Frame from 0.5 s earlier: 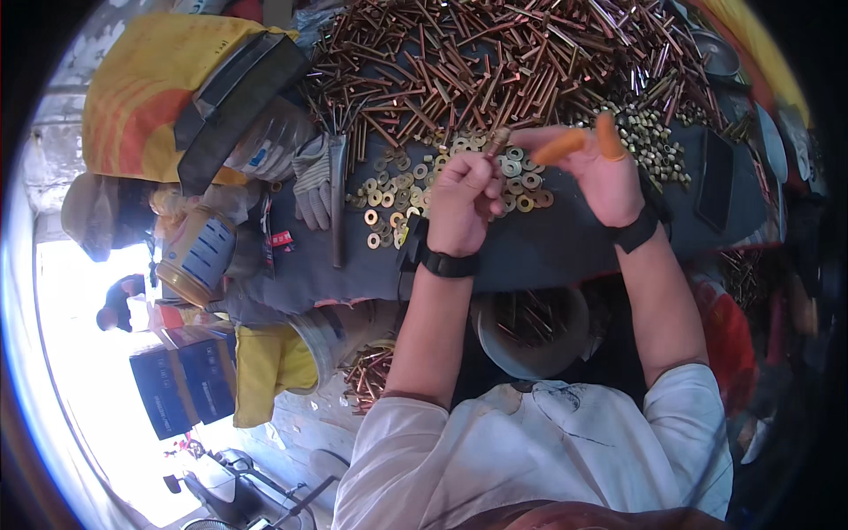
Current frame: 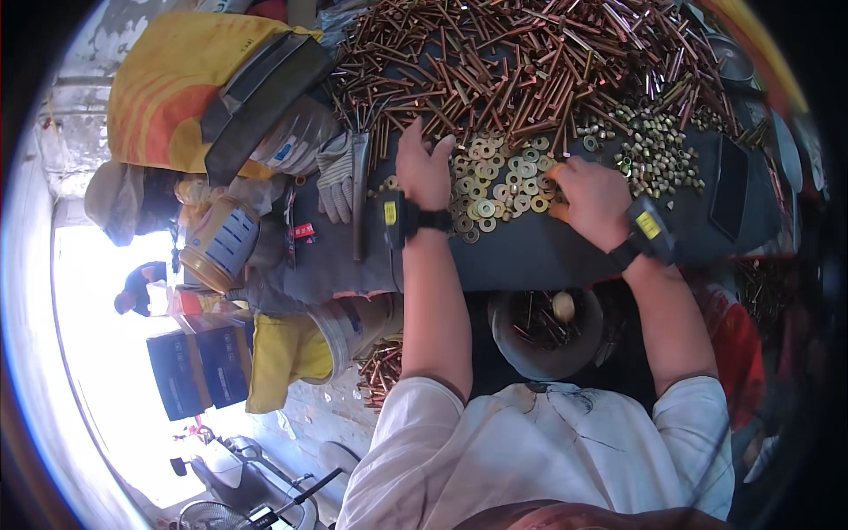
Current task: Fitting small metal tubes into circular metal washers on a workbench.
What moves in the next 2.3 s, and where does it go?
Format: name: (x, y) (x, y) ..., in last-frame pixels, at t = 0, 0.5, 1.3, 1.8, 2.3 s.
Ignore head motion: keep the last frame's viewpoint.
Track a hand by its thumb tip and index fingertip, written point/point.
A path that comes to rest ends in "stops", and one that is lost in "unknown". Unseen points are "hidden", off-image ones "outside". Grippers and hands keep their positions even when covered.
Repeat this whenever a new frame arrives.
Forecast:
copper-colored metal bolt: hidden (432, 127) (510, 150) (537, 163) (501, 152)
round brass washer: hidden (547, 181) (545, 134) (554, 147) hidden
left hand: (445, 142)/(424, 126) (446, 147)/(427, 146) (479, 160)/(485, 155) (520, 166)/(532, 170) (487, 157)/(497, 159)
right hand: (562, 200)/(557, 178) (554, 195)/(550, 178) (555, 137)/(549, 120) (559, 133)/(553, 132) (623, 78)/(631, 65)

